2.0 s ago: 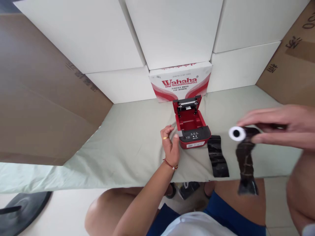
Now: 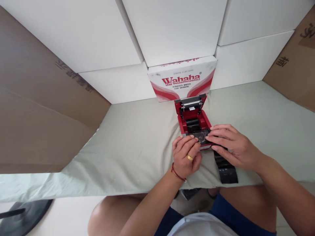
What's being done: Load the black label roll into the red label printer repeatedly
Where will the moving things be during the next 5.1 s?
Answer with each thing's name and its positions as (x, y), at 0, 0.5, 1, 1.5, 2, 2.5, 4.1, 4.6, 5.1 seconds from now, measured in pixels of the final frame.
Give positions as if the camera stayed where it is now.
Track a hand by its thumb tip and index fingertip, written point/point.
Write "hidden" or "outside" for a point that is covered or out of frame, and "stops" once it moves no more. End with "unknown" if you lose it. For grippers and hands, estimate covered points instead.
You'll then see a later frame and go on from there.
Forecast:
black label roll: (193, 125) (192, 126) (195, 127) hidden hidden hidden (232, 130) (254, 162) (254, 162)
black label roll: (223, 161) (223, 161) (223, 161) (223, 161) (223, 161) (223, 161) (223, 161) (220, 144) (227, 132)
left hand: (196, 149)/(203, 144) (200, 149)/(205, 142) (199, 147)/(208, 142) (201, 148)/(209, 143) (197, 148)/(208, 142) (179, 134)/(172, 122) (182, 133)/(179, 124) stops
right hand: (214, 147)/(204, 141) (216, 146)/(207, 144) (198, 99)/(190, 100) (212, 128)/(203, 119) (212, 130)/(203, 123) (208, 145)/(202, 143) (225, 132)/(222, 125) (225, 139)/(219, 135) (227, 133)/(220, 125)

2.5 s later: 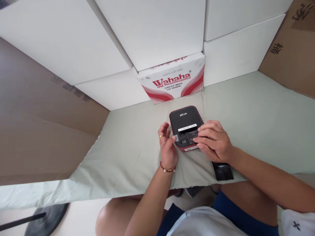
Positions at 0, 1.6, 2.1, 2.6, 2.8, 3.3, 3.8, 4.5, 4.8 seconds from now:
black label roll: hidden (214, 130) (234, 161) stops
black label roll: (222, 169) (222, 169) (215, 143) (209, 136) (188, 123) (187, 124) (178, 130) (185, 127) (184, 126)
left hand: (172, 135)/(165, 124) (175, 134)/(173, 125) (175, 133)/(172, 125) (175, 133)/(173, 125) (176, 133)/(173, 125) (176, 132)/(173, 125) (176, 132)/(174, 125) (188, 148)/(192, 142) (187, 147)/(191, 142)
right hand: (199, 144)/(192, 143) (213, 131)/(212, 123) (219, 136)/(214, 133) (212, 133)/(208, 124) (192, 121)/(185, 115) (185, 121)/(185, 121) (192, 132)/(186, 130) (202, 130)/(192, 120) (187, 98)/(184, 87)

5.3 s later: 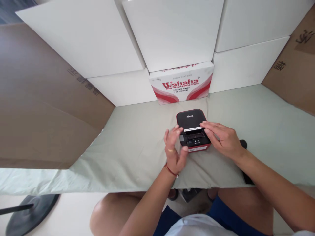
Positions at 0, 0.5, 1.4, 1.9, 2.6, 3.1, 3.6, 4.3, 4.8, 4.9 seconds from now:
black label roll: (242, 146) (242, 146) (242, 146) (242, 146) (242, 146) (241, 146) (221, 137) (192, 125) stops
black label roll: hidden hidden (192, 125) (192, 127) (222, 148) (216, 153) stops
left hand: (186, 144)/(183, 130) (181, 133)/(176, 121) (183, 133)/(176, 114) (183, 127)/(180, 117) (183, 126)/(180, 119) (181, 125)/(180, 118) (175, 123)/(176, 121) (196, 146)/(199, 140) (199, 147)/(202, 140) (201, 147)/(203, 140)
right hand: (208, 129)/(199, 125) (208, 132)/(201, 125) (202, 133)/(200, 139) (188, 124)/(189, 125) (224, 143)/(224, 140) (240, 146)/(235, 141) unknown

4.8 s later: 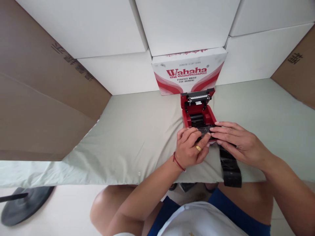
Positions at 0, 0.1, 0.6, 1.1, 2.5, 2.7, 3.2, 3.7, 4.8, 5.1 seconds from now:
black label roll: (198, 121) (198, 120) (198, 121) hidden (200, 120) (199, 120) (236, 114) (251, 136) stops
black label roll: (228, 157) (228, 157) (228, 157) (228, 157) (228, 157) (228, 157) (228, 157) (229, 144) (197, 118) (197, 118)
left hand: (207, 143)/(211, 136) (208, 144)/(211, 136) (207, 141)/(214, 135) (201, 141)/(205, 129) (186, 123)/(181, 110) (186, 120)/(182, 113) (187, 120)/(184, 113) (186, 120)/(182, 113) (203, 145)/(207, 134) (198, 139)/(202, 133)
right hand: (220, 141)/(209, 138) (219, 141)/(210, 139) (206, 97)/(200, 88) (215, 126)/(204, 123) (208, 121)/(206, 128) (200, 118)/(198, 120) (227, 118)/(229, 113) (231, 141)/(225, 137) (198, 115)/(198, 115) (194, 116)/(196, 116)

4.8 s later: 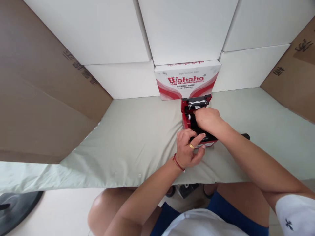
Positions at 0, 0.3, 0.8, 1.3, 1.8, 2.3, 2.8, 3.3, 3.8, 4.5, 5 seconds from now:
left hand: (202, 146)/(205, 135) (197, 140)/(200, 134) (197, 142)/(203, 135) (201, 144)/(206, 138) (201, 144)/(206, 135) (198, 142)/(203, 134) (201, 142)/(203, 132) (201, 141)/(204, 132) (202, 143)/(205, 136) (202, 146)/(208, 142) (201, 146)/(208, 142)
right hand: (197, 119)/(197, 119) (193, 119)/(194, 119) (193, 121)/(193, 121) (204, 119)/(199, 119) (198, 118)/(195, 118) (200, 120)/(196, 118) (202, 117)/(197, 118) (207, 120)/(200, 118) (202, 120)/(198, 122) (217, 145)/(208, 140) (207, 104)/(199, 98)

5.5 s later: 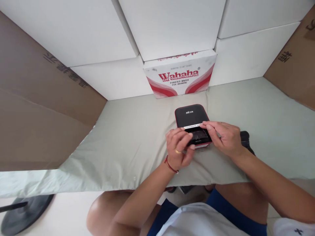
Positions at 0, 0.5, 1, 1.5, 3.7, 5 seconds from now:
black label roll: (244, 138) (244, 138) (244, 138) (244, 138) (231, 135) (191, 124)
black label roll: hidden hidden hidden (192, 123) (219, 152) (219, 152)
left hand: (191, 144)/(193, 134) (178, 132)/(180, 125) (182, 133)/(173, 110) (178, 126)/(177, 112) (179, 123)/(177, 115) (189, 145)/(190, 134)
right hand: (208, 126)/(201, 125) (209, 128)/(200, 124) (208, 141)/(200, 140) (197, 122)/(199, 129) (230, 135)/(222, 128) (211, 146)/(199, 143)

